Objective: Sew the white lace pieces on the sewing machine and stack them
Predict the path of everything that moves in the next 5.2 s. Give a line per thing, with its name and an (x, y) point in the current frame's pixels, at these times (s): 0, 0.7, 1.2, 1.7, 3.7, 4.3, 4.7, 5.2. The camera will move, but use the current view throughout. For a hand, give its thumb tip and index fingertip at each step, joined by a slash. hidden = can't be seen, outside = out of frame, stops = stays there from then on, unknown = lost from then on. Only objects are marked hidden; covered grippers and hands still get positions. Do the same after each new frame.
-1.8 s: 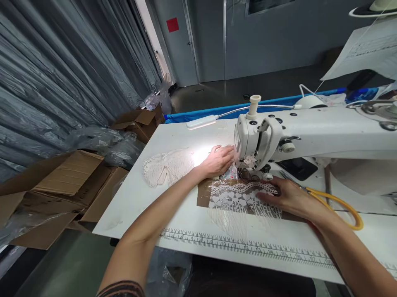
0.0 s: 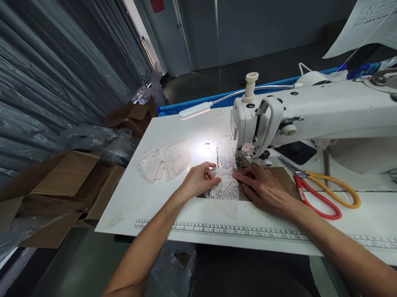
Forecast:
left hand: (223, 180)/(218, 169) (223, 178)/(216, 167) (224, 179)/(216, 166) (221, 177)/(217, 168) (227, 183)/(227, 160) (229, 181)/(229, 160) (231, 187)/(231, 162) (232, 183)/(231, 162)
right hand: (245, 188)/(233, 176) (250, 188)/(236, 176) (250, 195)/(235, 190) (250, 197)/(234, 189) (266, 213)/(259, 189) (232, 175)/(232, 164) stops

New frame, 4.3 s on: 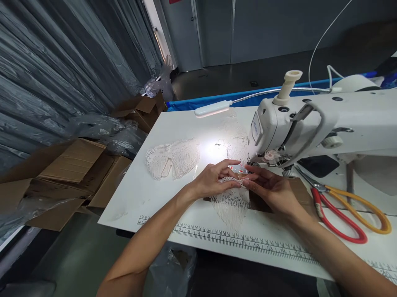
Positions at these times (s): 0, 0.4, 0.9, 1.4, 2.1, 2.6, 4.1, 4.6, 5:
white lace piece: (231, 201) (232, 203) (233, 203) (235, 196) (239, 197) (242, 200) (240, 192) stops
left hand: (242, 188)/(243, 165) (244, 194)/(246, 167) (245, 191)/(245, 167) (244, 176)/(245, 161) (244, 185)/(247, 181) (245, 190)/(248, 180) (245, 183)/(248, 174) stops
right hand: (247, 181)/(245, 168) (247, 182)/(244, 170) (247, 182)/(244, 171) (261, 201)/(247, 188) (260, 207)/(248, 194) (263, 201)/(246, 191) (262, 198)/(247, 183) stops

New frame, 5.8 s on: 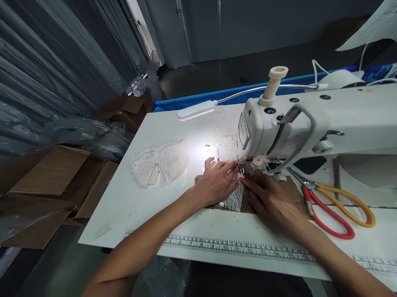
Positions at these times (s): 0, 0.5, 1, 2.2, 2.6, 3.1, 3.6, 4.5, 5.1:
white lace piece: (232, 191) (228, 183) (232, 185) (236, 188) (236, 184) (235, 182) (235, 183) (232, 177) (231, 174)
left hand: (238, 182)/(239, 171) (230, 162)/(229, 161) (234, 207)/(231, 201) (237, 189)/(237, 189) (239, 189)/(229, 194) (237, 195)/(239, 195) (236, 193)/(239, 194) (235, 197)/(238, 198) (239, 195)/(239, 192)
right hand: (251, 195)/(240, 181) (271, 199)/(260, 182) (272, 207)/(259, 193) (248, 197)/(241, 190) (248, 212)/(235, 198) (260, 184)/(247, 177) (254, 187)/(241, 176) (254, 190)/(241, 179) (263, 196)/(246, 180)

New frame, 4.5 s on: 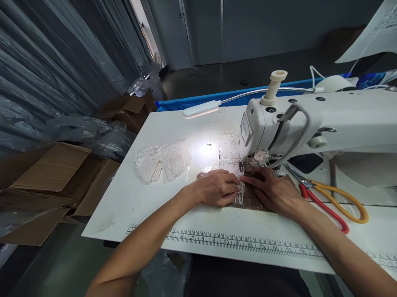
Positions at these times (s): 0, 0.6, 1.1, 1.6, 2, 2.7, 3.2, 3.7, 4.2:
white lace piece: (233, 175) (233, 172) (234, 171) (235, 172) (235, 173) (233, 165) (231, 164) (229, 158) (228, 156)
left hand: (236, 193)/(238, 195) (240, 192)/(240, 189) (238, 189)/(237, 189) (240, 193)/(239, 191) (240, 194)/(237, 195) (238, 202)/(236, 194) (239, 198)/(238, 185) (240, 194)/(239, 178) (242, 191)/(238, 175)
right hand: (255, 187)/(241, 177) (263, 192)/(247, 177) unknown

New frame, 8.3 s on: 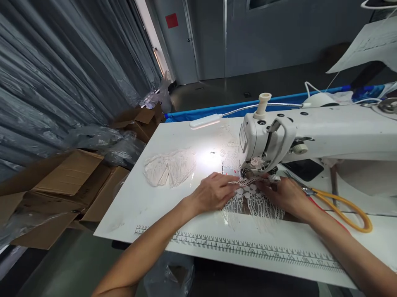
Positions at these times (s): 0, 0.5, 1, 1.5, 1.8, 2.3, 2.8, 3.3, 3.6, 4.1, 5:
white lace piece: (251, 199) (240, 200) (229, 200) (228, 195) (229, 196) (229, 198) (229, 195) (229, 198) (230, 198) (235, 202) (235, 196)
left hand: (233, 194)/(238, 189) (234, 196)/(234, 179) (228, 191)/(222, 176) (226, 188)/(218, 173) (228, 188)/(220, 175) (226, 189)/(220, 175) (226, 189)/(221, 175) (224, 185)/(219, 174) (225, 183)/(224, 176) (242, 197)/(241, 185) (241, 190)/(243, 179)
right hand: (258, 184)/(262, 188) (242, 192)/(240, 189) (251, 196)/(240, 186) (252, 192)/(242, 182) (251, 197)/(239, 188) (255, 197)/(242, 186) (256, 210)/(240, 200) (254, 208)/(241, 201) (254, 208)/(241, 202) (254, 208)/(240, 198) (254, 202)/(242, 193)

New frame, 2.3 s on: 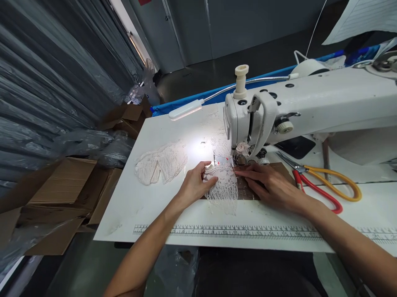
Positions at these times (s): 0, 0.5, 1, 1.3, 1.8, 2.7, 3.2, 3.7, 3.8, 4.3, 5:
white lace piece: (222, 186) (222, 184) (222, 187) (223, 187) (228, 190) (229, 184) (229, 183) (231, 179) (230, 178) (229, 170) (228, 169)
left hand: (218, 179)/(212, 165) (218, 178)/(213, 165) (215, 175)/(211, 164) (216, 173)/(215, 165) (234, 184)/(233, 172) (233, 177)/(235, 166) (234, 177)/(235, 169) (234, 176)/(235, 169) (234, 175)/(235, 167) (234, 172)/(233, 163) (229, 173)/(231, 168)
right hand: (247, 182)/(235, 173) (250, 195)/(234, 188) (248, 193)/(234, 188) (247, 193)/(235, 189) (248, 193)/(233, 185) (248, 188)/(235, 180) (248, 187)/(236, 179) (249, 185)/(235, 175) (248, 183)/(235, 173) (247, 178)/(236, 170) (254, 178)/(245, 165)

